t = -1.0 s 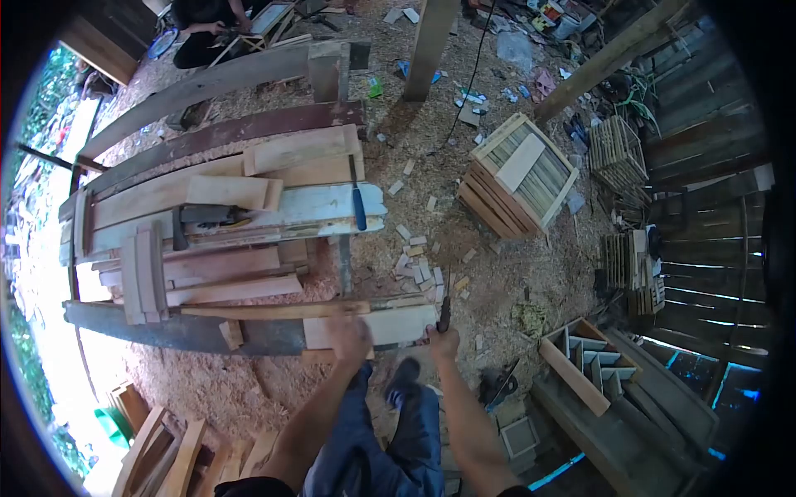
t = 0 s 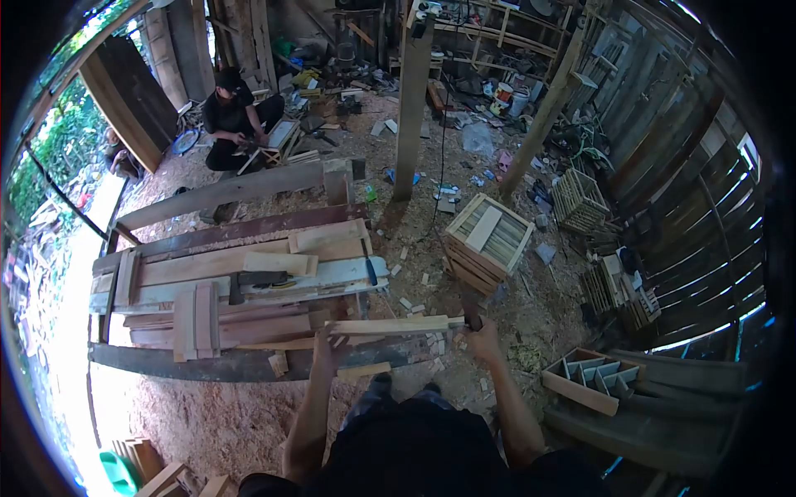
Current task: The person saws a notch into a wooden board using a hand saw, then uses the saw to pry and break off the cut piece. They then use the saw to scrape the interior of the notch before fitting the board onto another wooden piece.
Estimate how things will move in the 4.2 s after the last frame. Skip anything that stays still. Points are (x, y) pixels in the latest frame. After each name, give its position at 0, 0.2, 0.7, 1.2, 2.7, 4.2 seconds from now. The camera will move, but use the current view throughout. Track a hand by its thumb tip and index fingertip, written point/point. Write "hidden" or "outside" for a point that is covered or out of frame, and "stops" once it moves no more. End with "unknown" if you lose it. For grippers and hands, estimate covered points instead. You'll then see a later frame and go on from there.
stack of pale wooden boards: (392, 326) (389, 320) (442, 303) (427, 277) (426, 274) (388, 352)
hand saw: (470, 311) (473, 315) (450, 252) (482, 214) (494, 289) (443, 329)
left hand: (330, 325)/(332, 325) (327, 320)/(325, 315) (419, 325)/(399, 276) (444, 286)/(427, 247) (392, 262)/(385, 254) (354, 359)/(347, 354)
right hand: (459, 329)/(461, 320) (458, 326)/(462, 320) (440, 265)/(458, 267) (503, 224)/(497, 240) (489, 309)/(492, 302) (436, 342)/(444, 341)

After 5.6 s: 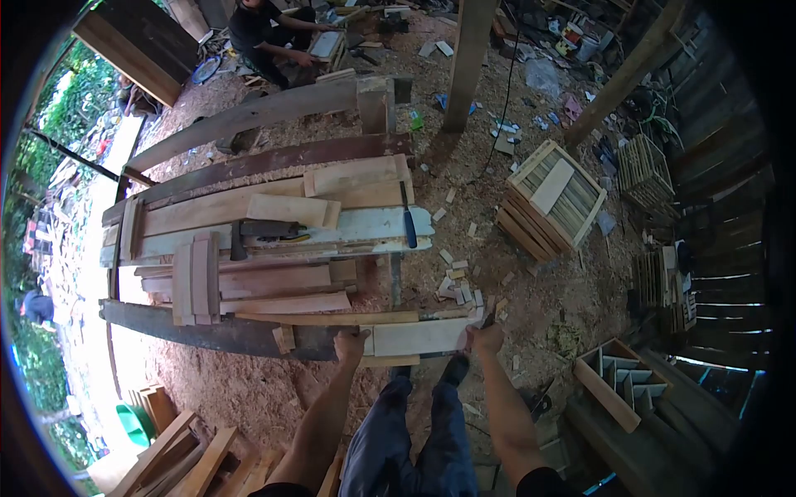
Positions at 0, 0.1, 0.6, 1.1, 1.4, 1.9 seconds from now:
hand saw: (490, 314) (490, 315) (487, 314) (505, 333) (512, 365) (512, 389)
left hand: (369, 330)/(357, 333) (369, 332)/(358, 333) (369, 335)/(360, 334) (376, 355)/(373, 348) (413, 373)/(410, 366) (461, 370)/(461, 360)
right hand: (468, 326)/(487, 327) (468, 327)/(487, 327) (466, 331)/(485, 326) (499, 349)/(506, 350) (525, 375)/(519, 390) (516, 416)/(508, 432)

